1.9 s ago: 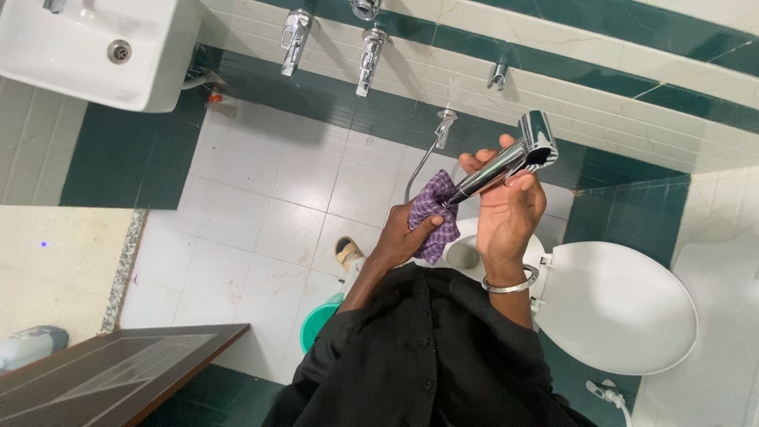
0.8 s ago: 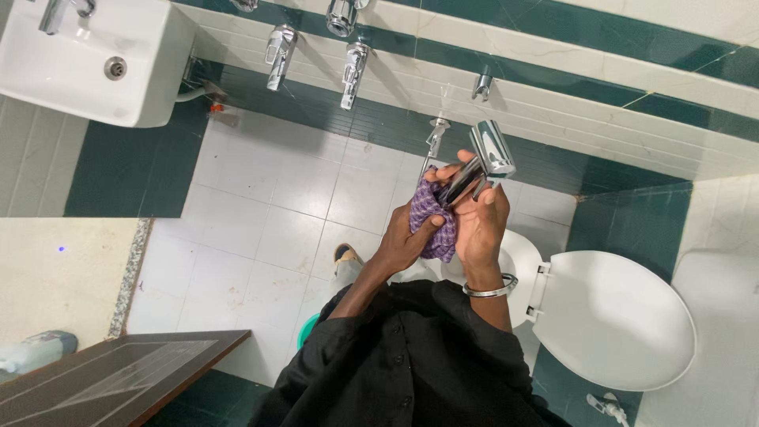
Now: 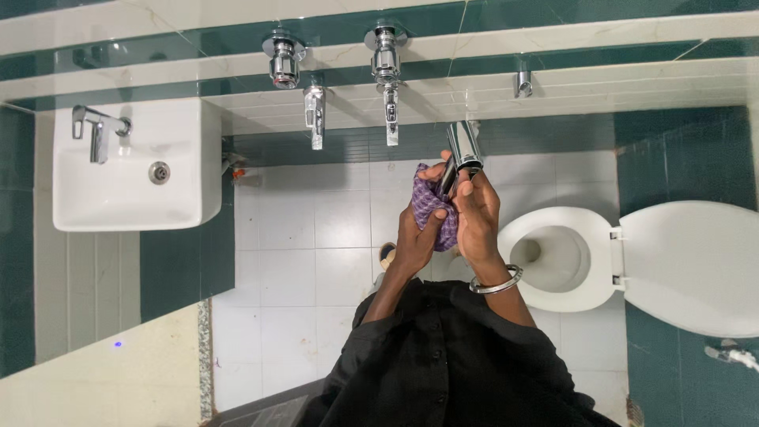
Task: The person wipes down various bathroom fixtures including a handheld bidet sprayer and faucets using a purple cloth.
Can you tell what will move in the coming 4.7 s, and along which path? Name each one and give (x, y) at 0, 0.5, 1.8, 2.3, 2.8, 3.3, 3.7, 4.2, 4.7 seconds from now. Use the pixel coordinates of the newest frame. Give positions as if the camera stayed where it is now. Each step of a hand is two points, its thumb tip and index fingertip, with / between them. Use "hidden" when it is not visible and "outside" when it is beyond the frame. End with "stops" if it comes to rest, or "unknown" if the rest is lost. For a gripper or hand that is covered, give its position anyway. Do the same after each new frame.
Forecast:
purple checked cloth: (434, 206) (435, 206) (574, 205) (575, 184) (519, 183) (522, 167) (542, 168) (543, 164) (478, 169)
chrome handheld bidet sprayer: (458, 160) (481, 161) (638, 144) (646, 116) (676, 73) (644, 89) (625, 96) (586, 116) (604, 125)
left hand: (442, 208)/(442, 206) (435, 203)/(437, 217) (588, 200)/(574, 199) (597, 181)/(576, 191) (534, 184)/(521, 183) (530, 172)/(518, 166) (558, 174)/(549, 170) (542, 153)/(537, 183) (473, 179)/(478, 196)
right hand: (465, 184)/(446, 154) (490, 183)/(471, 153) (674, 157)/(609, 139) (671, 135)/(617, 114) (707, 90)/(657, 54) (658, 115)/(634, 84) (644, 117)/(604, 89) (587, 150)/(561, 125) (607, 139)/(582, 133)

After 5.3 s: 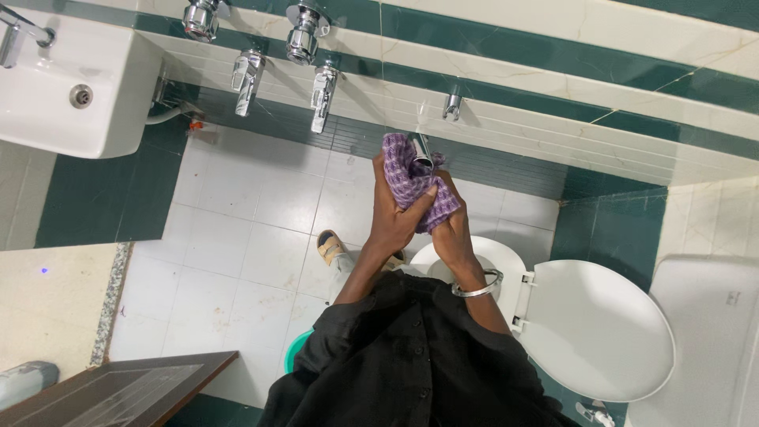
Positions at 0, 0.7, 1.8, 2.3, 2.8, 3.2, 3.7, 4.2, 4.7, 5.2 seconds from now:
purple checked cloth: (413, 184) (396, 175) (370, 168) (381, 176) (379, 178) (395, 181) (389, 169) (363, 172) (349, 160) (360, 180)
chrome handheld bidet sprayer: (422, 158) (403, 152) (396, 189) (408, 222) (406, 212) (413, 227) (403, 219) (393, 213) (432, 196) (423, 185)
left hand: (432, 185)/(407, 151) (417, 171)/(388, 147) (359, 144)/(379, 146) (383, 173)/(391, 183) (379, 162)/(391, 176) (411, 181)/(398, 183) (392, 150)/(393, 164) (346, 136)/(362, 148) (294, 146)/(328, 125) (309, 185)/(355, 162)
right hand: (429, 190)/(418, 176) (416, 195)/(408, 181) (407, 202)/(395, 199) (406, 210)/(405, 236) (408, 208)/(403, 236) (412, 211)/(400, 239) (404, 217)/(406, 223) (398, 212)/(400, 220) (443, 204)/(420, 214) (444, 194)/(410, 190)

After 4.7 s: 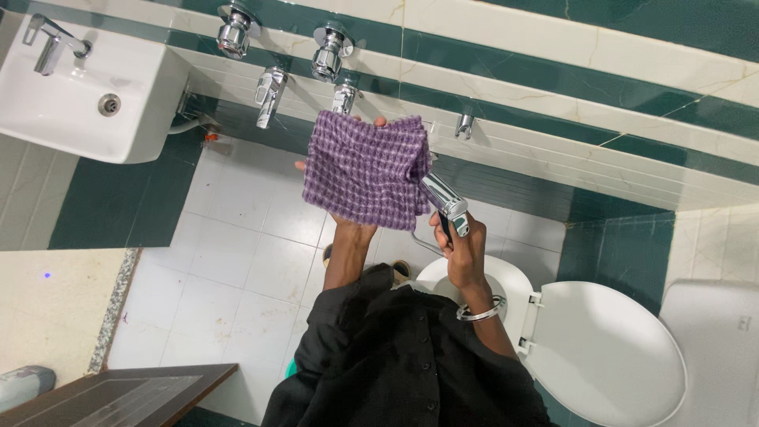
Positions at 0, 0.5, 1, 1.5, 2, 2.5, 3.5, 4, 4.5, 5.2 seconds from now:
purple checked cloth: (366, 170) (373, 190) (411, 195) (407, 196) (388, 198) (382, 190) (400, 189) (383, 192) (385, 197) (434, 215)
chrome handheld bidet sprayer: (446, 206) (438, 196) (419, 189) (420, 215) (406, 217) (391, 228) (426, 225) (412, 213) (433, 195) (437, 186)
left hand: (315, 155)/(348, 136) (324, 193)/(370, 174) (398, 209)/(412, 193) (393, 202)/(407, 176) (369, 181)/(399, 191) (359, 153)/(382, 188) (392, 169)/(384, 202) (375, 156)/(398, 180) (361, 195)/(388, 184) (436, 216)/(436, 191)
right hand: (457, 214)/(433, 224) (458, 205)/(424, 201) (419, 220)/(418, 214) (428, 222)/(422, 247) (415, 224)/(407, 251) (413, 230)/(410, 258) (413, 223)/(423, 224) (409, 226)/(424, 231) (436, 217)/(438, 207) (452, 211)/(451, 204)

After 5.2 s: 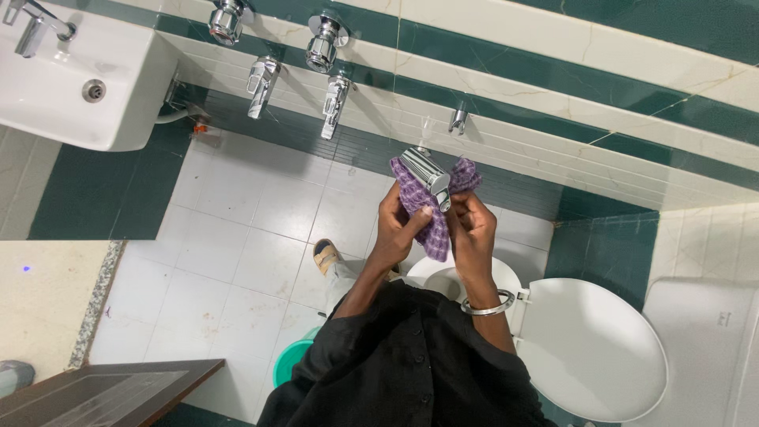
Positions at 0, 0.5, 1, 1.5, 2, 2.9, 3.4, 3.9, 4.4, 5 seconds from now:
purple checked cloth: (427, 209) (398, 187) (412, 211) (404, 238) (414, 218) (421, 222) (441, 223) (447, 237) (451, 219) (429, 243)
chrome handheld bidet sprayer: (429, 180) (388, 154) (423, 175) (424, 200) (432, 184) (431, 184) (467, 187) (515, 199) (475, 190) (459, 198)
left hand: (429, 209)/(429, 185) (383, 168)/(392, 177) (406, 191)/(421, 206) (404, 197)/(426, 207) (429, 212)/(428, 198) (410, 192)/(418, 221) (457, 218)/(452, 212) (457, 233)/(448, 230) (458, 218)/(456, 198) (425, 196)/(446, 227)
right hand: (444, 206)/(443, 198) (420, 229)/(419, 215) (420, 196)/(434, 163) (453, 189)/(432, 167) (434, 193)/(450, 174) (442, 192)/(444, 169) (466, 192)/(470, 183) (529, 206)/(537, 182) (477, 197)/(479, 183) (475, 196)/(460, 190)

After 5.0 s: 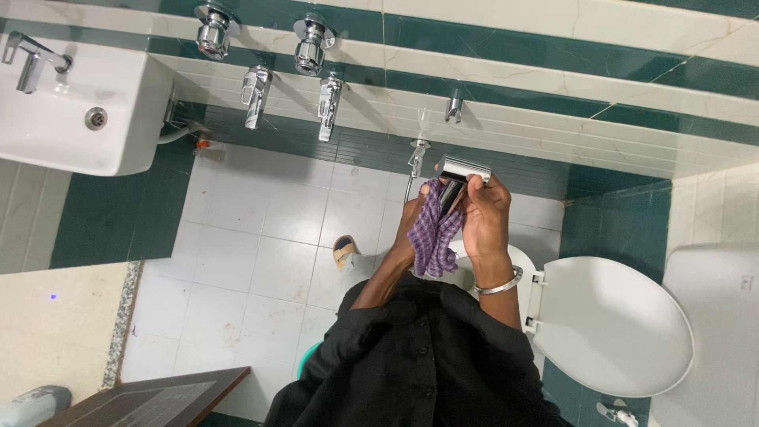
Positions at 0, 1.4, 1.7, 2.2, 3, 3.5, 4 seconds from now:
purple checked cloth: (433, 231) (374, 154) (377, 150) (398, 131) (462, 148) (447, 113) (443, 116)
chrome handheld bidet sprayer: (457, 183) (371, 112) (386, 111) (428, 116) (366, 117) (367, 126) (391, 129)
left hand: (424, 184)/(449, 214) (356, 106)/(386, 111) (371, 102)/(396, 114) (364, 104)/(371, 110) (349, 121)/(369, 137) (350, 126)/(370, 143) (373, 124)/(390, 148)
right hand: (473, 179)/(458, 175) (376, 151)/(392, 136) (378, 151)/(383, 149) (407, 143)/(405, 148) (470, 152)/(485, 144) (442, 102)/(468, 108) (441, 104)/(475, 112)

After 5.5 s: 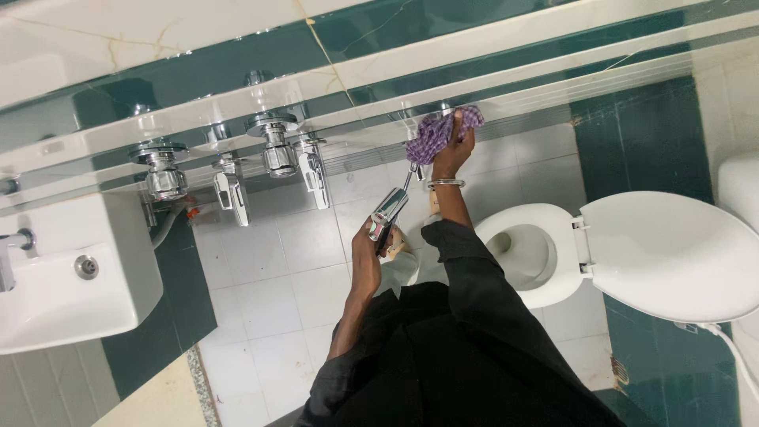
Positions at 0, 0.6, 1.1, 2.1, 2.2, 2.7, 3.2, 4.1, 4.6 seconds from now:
purple checked cloth: (440, 134) (444, 142) (468, 159) (443, 136) (442, 135) (440, 155) (435, 153) (442, 140) (455, 144)
chrome handheld bidet sprayer: (385, 219) (388, 218) (379, 220) (378, 218) (373, 222) (369, 222) (378, 219) (378, 218) (391, 219)
left hand: (369, 221)/(392, 230) (368, 221)/(395, 231) (361, 225)/(387, 232) (362, 223)/(386, 236) (358, 227)/(382, 239) (352, 225)/(377, 239) (365, 222)/(386, 239) (361, 221)/(385, 235) (374, 225)/(396, 238)
right hand: (457, 115)/(449, 118) (456, 119)/(450, 129) (483, 143)/(474, 155) (444, 117)/(457, 135) (449, 116)/(455, 134) (467, 144)/(454, 145) (453, 138)/(445, 145) (439, 156)/(459, 127) (463, 136)/(464, 133)

